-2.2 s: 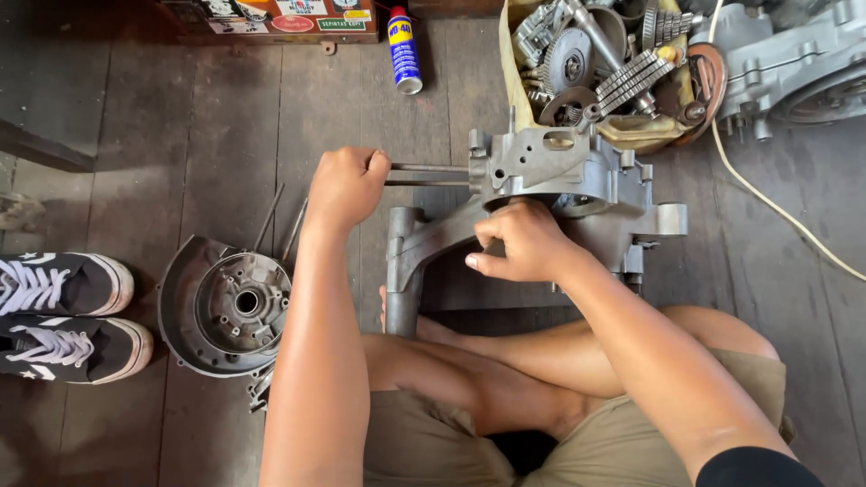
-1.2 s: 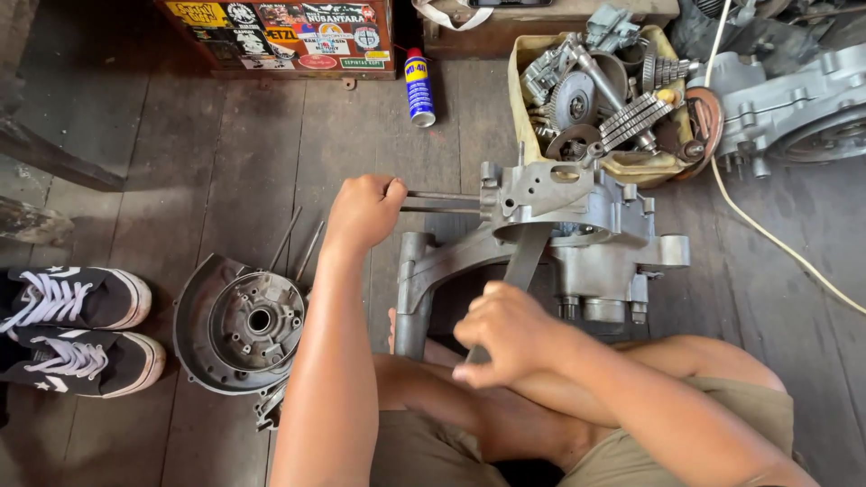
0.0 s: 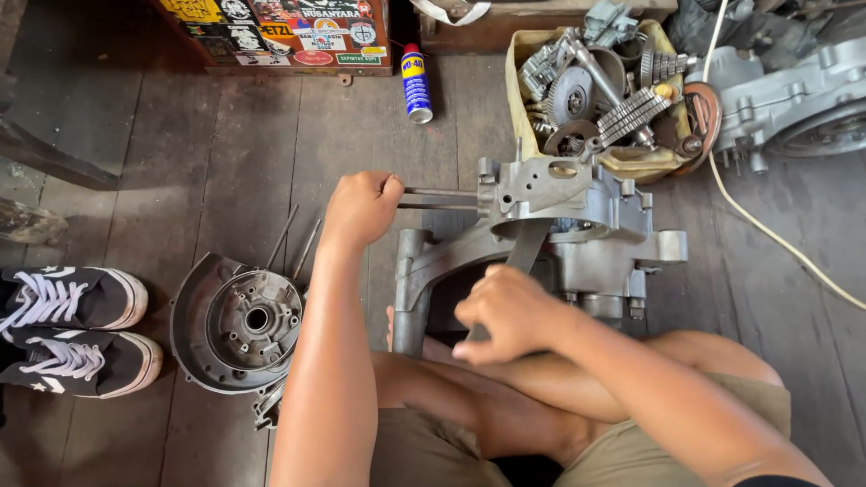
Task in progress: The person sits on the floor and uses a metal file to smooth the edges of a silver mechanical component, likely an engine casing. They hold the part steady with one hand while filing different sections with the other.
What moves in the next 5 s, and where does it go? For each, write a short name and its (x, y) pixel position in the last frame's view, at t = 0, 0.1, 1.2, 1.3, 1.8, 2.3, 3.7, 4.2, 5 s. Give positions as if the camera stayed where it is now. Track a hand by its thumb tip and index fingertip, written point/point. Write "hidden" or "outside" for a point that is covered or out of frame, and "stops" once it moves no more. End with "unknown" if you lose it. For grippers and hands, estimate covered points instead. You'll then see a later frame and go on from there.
flat metal file: (521, 260) (527, 232) (529, 231) (527, 240) (619, 405) (682, 391) (597, 279) (586, 289) (600, 299)
left hand: (387, 178)/(392, 205) (389, 179)/(393, 207) (386, 182)/(389, 213) (387, 182)/(388, 212) (386, 181)/(385, 200) (384, 177)/(383, 202) (379, 179)/(379, 192) (381, 180)/(381, 200) (382, 179)/(381, 207)
right hand: (460, 338)/(492, 317) (482, 295)/(512, 283) (483, 297)/(508, 280) (466, 327)/(496, 310) (644, 472)/(612, 458) (704, 407)/(712, 378) (627, 272)/(639, 267) (617, 273)/(642, 299) (627, 285)/(646, 306)

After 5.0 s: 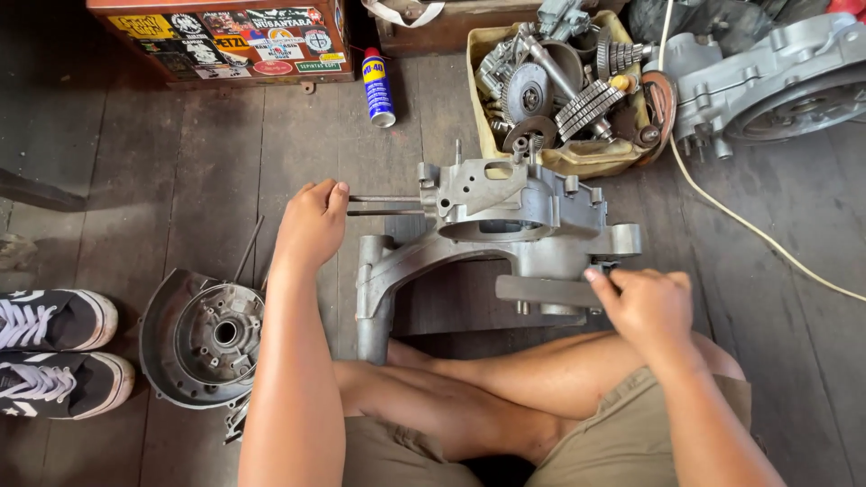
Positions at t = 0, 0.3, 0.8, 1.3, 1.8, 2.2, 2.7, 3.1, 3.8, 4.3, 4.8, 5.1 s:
flat metal file: (568, 292) (590, 267) (615, 268) (592, 294) (580, 288) (594, 273) (566, 304) (571, 291) (572, 292) (603, 270) (584, 284) (584, 280)
right hand: (593, 278)/(615, 297) (601, 265)/(632, 271) (621, 273)/(667, 277) (598, 289)/(632, 291) (590, 289)/(625, 288) (614, 263)/(639, 283) (590, 294)/(606, 309) (602, 294)/(615, 297) (594, 287)/(623, 290) (634, 268)/(661, 277) (612, 278)/(629, 294) (608, 275)/(627, 288)

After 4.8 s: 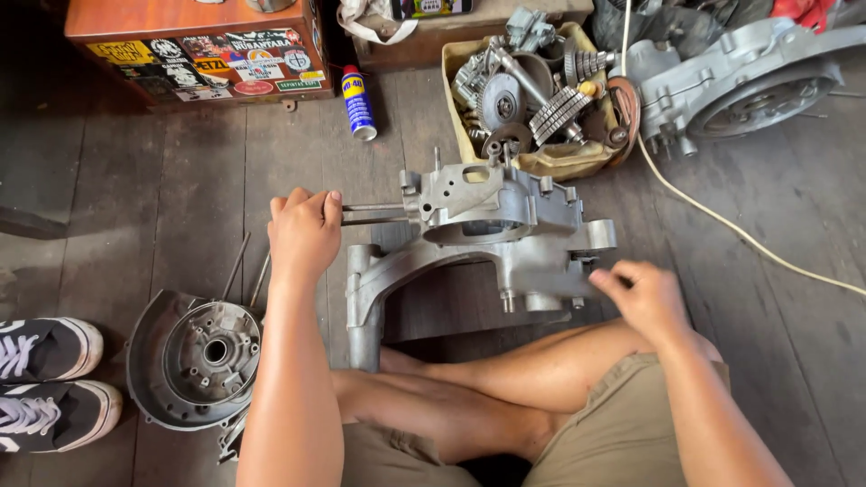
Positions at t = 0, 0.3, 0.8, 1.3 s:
right hand: (594, 277)/(611, 292) (590, 274)/(608, 286) (598, 270)/(619, 296) (632, 269)/(639, 291)

